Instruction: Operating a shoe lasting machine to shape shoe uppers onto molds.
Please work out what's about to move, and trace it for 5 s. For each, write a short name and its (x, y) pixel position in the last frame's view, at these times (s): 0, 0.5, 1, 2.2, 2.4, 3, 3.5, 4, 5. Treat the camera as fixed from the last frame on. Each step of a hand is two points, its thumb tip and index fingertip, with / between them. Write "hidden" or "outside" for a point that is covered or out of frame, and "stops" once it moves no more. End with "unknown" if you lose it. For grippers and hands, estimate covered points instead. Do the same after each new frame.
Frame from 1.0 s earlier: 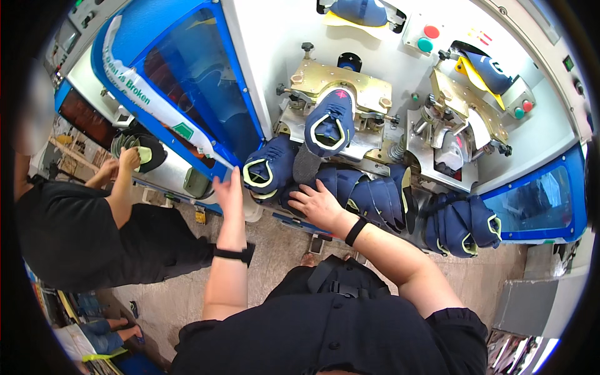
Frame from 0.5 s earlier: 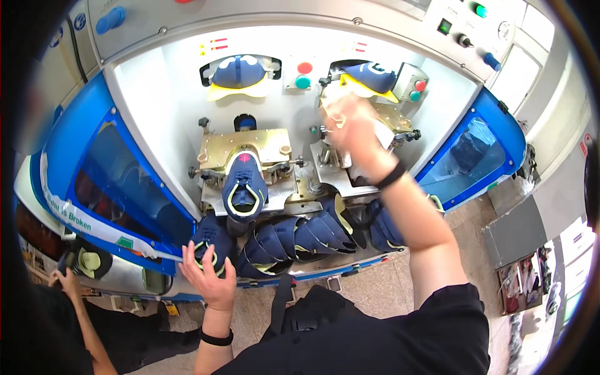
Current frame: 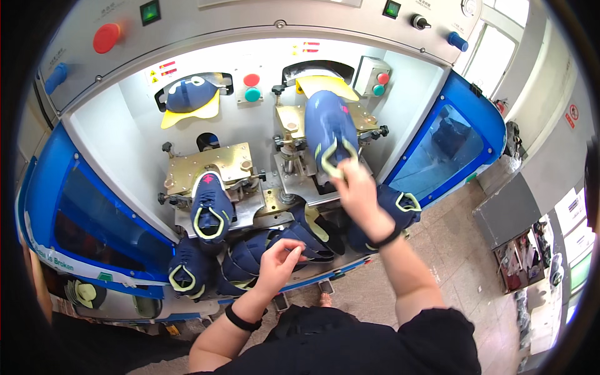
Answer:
navy shoe upper with lime lining: (330, 131) (339, 180) (332, 174) (332, 173) (333, 175) (333, 177) (335, 182) stops
navy shoe upper with lime lining: (309, 230) hidden hidden hidden hidden hidden (302, 231) (323, 239) (337, 121)
left hand: (300, 249)/(301, 243) (341, 210)/(339, 213) (330, 189)/(336, 195) (329, 198)/(331, 205) (329, 202)/(332, 208) (330, 199)/(334, 207) (313, 252)/(309, 239) (296, 234)/(298, 224) (301, 208)/(309, 195)
right hand: (335, 177)/(341, 171) (352, 223)/(356, 219) (330, 185)/(332, 169) (327, 188)/(329, 170) (328, 190)/(329, 171) (329, 189)/(329, 171) (312, 230)/(316, 228) (367, 251)/(365, 249) (352, 164)/(360, 152)

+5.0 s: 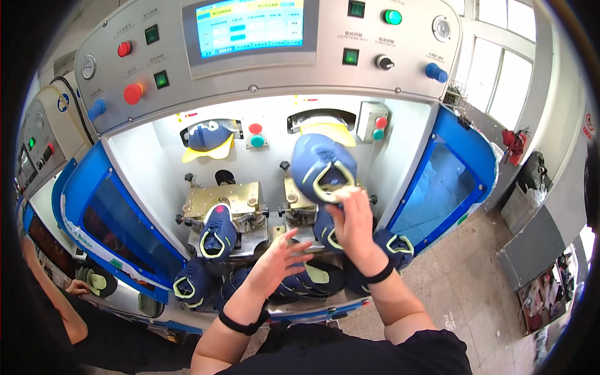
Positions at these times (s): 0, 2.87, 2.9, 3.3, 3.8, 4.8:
navy shoe upper with lime lining: (322, 167) (317, 124) stops
navy shoe upper with lime lining: (217, 232) (217, 232) (217, 232) (217, 232) (217, 232) (211, 277)
green shoe last: (149, 304) (149, 304) (149, 304) (149, 304) (157, 309) (181, 341)
left hand: (282, 241)/(297, 232) (218, 253)/(215, 247) (219, 253)/(214, 247) (211, 264)/(212, 261) (149, 298)/(137, 294) (175, 357)/(186, 342)
right hand: (332, 207)/(336, 195) (276, 331)/(278, 328) (277, 331)/(279, 328) (281, 329)/(281, 327) (257, 317)/(262, 318) (229, 289)/(225, 269)

